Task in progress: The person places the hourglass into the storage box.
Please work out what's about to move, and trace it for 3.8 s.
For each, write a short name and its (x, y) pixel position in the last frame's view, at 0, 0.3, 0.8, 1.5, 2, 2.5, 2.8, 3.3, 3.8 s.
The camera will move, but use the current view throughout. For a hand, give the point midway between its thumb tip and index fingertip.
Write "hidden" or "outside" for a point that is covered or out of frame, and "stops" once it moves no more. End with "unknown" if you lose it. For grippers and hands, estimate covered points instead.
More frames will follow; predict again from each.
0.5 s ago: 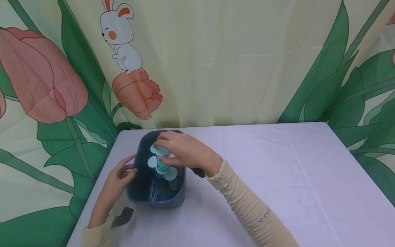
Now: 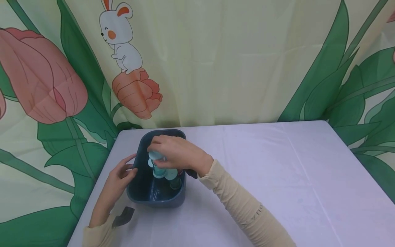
teal hourglass: (158, 163) (155, 166) (155, 171) (157, 179) (157, 180) (158, 184) stops
left hand: (138, 160) (138, 160) (138, 161) (138, 160) (138, 160) (138, 160) (136, 160) (136, 154) (162, 148)
right hand: (153, 158) (150, 160) (149, 167) (151, 177) (151, 179) (154, 176) (154, 171) (172, 155) (198, 142)

